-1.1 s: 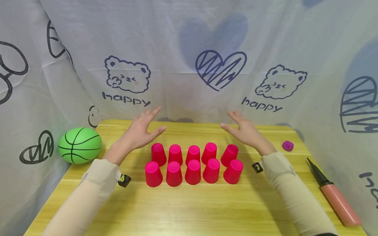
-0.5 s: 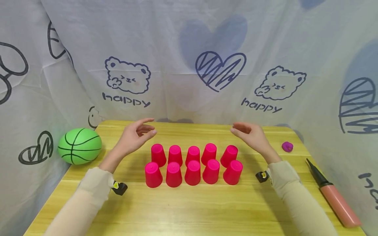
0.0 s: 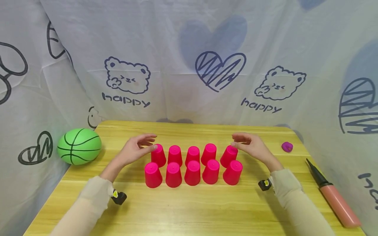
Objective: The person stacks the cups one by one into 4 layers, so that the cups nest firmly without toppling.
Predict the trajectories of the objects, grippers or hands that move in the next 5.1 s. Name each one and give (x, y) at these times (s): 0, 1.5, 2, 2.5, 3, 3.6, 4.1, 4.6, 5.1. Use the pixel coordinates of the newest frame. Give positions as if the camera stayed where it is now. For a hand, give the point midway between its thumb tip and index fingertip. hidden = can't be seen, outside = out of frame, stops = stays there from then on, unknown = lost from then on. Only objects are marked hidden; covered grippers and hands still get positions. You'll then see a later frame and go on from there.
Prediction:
pink plastic cup: (229, 155) (227, 153) (220, 137) (216, 124) (207, 120) (204, 121) (205, 126) stops
left hand: (157, 141) (158, 147) stops
right hand: (229, 139) (224, 144) (218, 130) (213, 118) (204, 114) (202, 115) (202, 118) stops

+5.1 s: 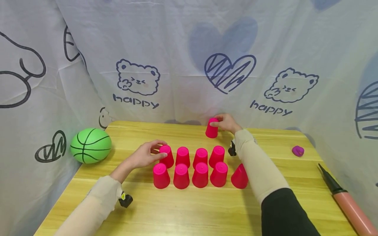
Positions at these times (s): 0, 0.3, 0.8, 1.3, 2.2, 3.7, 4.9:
pink plastic cup: (167, 156) (167, 156) (168, 153) (170, 141) (183, 122) (198, 125) (199, 127)
left hand: (166, 149) (167, 149) (167, 145) (170, 133) (182, 115) (198, 120) (198, 121)
right hand: (209, 121) (210, 121) (212, 118) (218, 116) (232, 141) (242, 164) (242, 168)

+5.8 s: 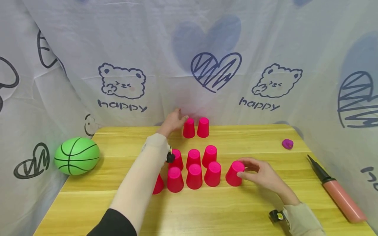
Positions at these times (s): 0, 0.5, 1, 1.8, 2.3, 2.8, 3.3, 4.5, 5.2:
pink plastic cup: (235, 173) (234, 169) (231, 159) (227, 142) (224, 136) (222, 132) (219, 129) stops
left hand: (183, 113) (181, 115) (175, 123) (166, 139) (161, 150) (157, 159) (154, 166) (154, 173) (154, 173)
right hand: (234, 165) (232, 160) (229, 150) (224, 135) (222, 129) (220, 125) (217, 123) stops

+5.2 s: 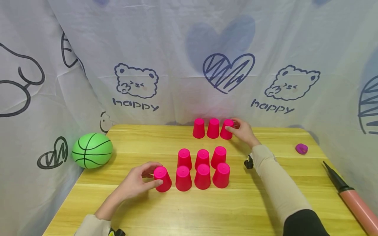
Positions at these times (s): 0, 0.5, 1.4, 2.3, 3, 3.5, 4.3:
pink plastic cup: (162, 179) (161, 175) (167, 146) (179, 129) (183, 128) stops
left hand: (163, 171) (162, 166) (167, 138) (179, 123) (182, 121) stops
right hand: (225, 124) (228, 123) (231, 134) (226, 159) (221, 167) stops

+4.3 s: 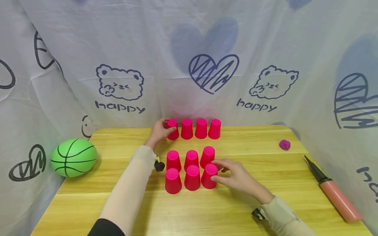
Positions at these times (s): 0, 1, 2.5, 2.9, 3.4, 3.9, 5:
pink plastic cup: (209, 176) (210, 176) (217, 130) (215, 123) (214, 118) (212, 116) (211, 114)
left hand: (172, 124) (171, 123) (164, 157) (166, 168) (170, 174) (171, 174) (174, 176)
right hand: (208, 169) (208, 169) (216, 125) (214, 118) (213, 113) (210, 111) (209, 109)

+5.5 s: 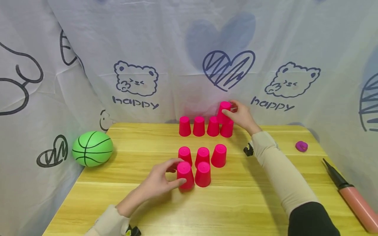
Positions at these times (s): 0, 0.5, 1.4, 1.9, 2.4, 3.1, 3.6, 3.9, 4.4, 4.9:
pink plastic cup: (185, 176) (184, 160) (187, 129) (187, 119) (189, 114) stops
left hand: (185, 169) (183, 154) (187, 125) (187, 115) (189, 111) (189, 109) stops
right hand: (223, 107) (227, 109) (226, 131) (217, 150) (209, 162) (204, 167) (203, 167) (203, 168) (204, 168) (205, 165)

